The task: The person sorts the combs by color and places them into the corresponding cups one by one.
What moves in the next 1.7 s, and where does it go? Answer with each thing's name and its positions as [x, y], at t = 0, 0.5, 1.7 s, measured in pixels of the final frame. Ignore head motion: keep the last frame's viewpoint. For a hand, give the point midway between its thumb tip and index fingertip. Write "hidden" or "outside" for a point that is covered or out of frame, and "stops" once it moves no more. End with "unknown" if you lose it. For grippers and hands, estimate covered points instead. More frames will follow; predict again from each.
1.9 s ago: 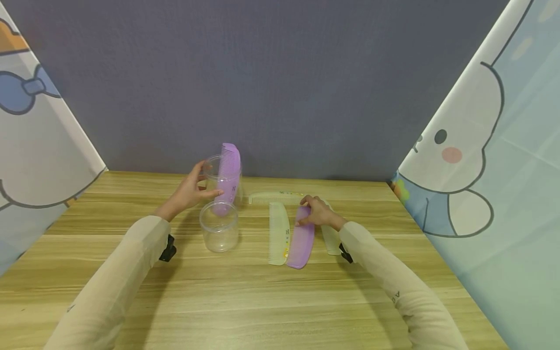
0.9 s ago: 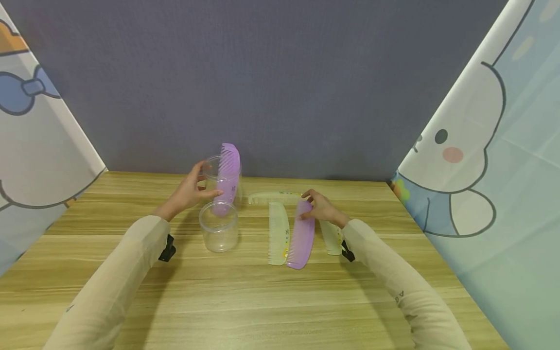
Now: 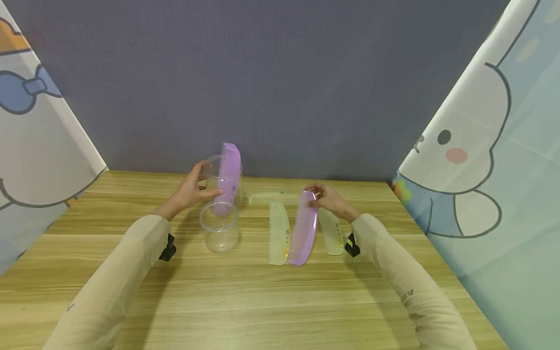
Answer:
purple plastic comb: [304, 228] [305, 224] [302, 190]
right hand: [307, 199] [306, 190] [303, 158]

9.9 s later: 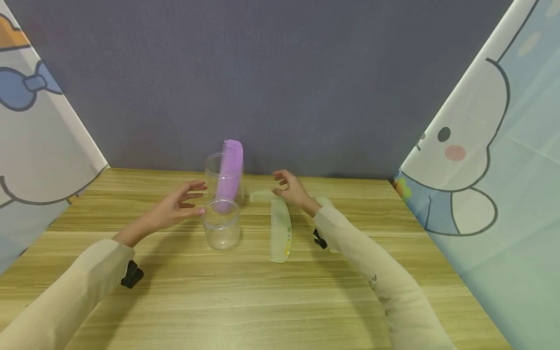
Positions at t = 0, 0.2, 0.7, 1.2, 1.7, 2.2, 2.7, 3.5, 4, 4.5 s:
pale yellow plastic comb: [281, 230] [281, 230] [281, 230] [281, 230] [281, 230] [280, 230] [279, 228] [280, 222] [279, 215] [279, 202]
left hand: [198, 198] [201, 205] [204, 216] [208, 219] stops
right hand: [270, 183] [274, 190] [275, 203] [273, 207] [272, 207] [273, 207] [273, 202] [276, 191] [276, 180] [278, 168]

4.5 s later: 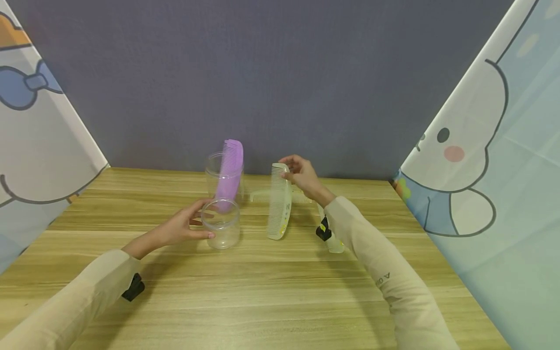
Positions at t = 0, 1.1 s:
pale yellow plastic comb: [279, 202] [261, 163]
right hand: [278, 168] [266, 127]

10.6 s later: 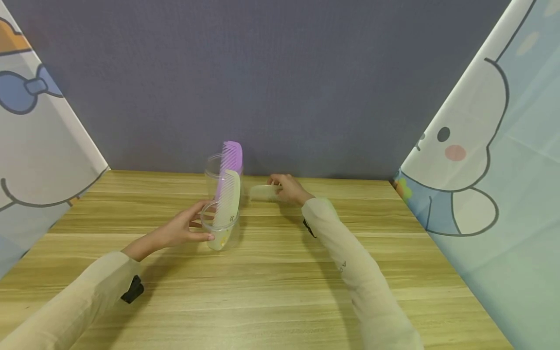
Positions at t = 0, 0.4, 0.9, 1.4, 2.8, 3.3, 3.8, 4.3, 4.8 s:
pale yellow plastic comb: [277, 193] [277, 187] [276, 184] [270, 180] [261, 155] [246, 165] [235, 178] [230, 188] [229, 195]
right hand: [270, 189] [270, 183] [269, 175] [269, 169] [266, 143] [248, 153] [237, 168] [232, 181] [231, 188]

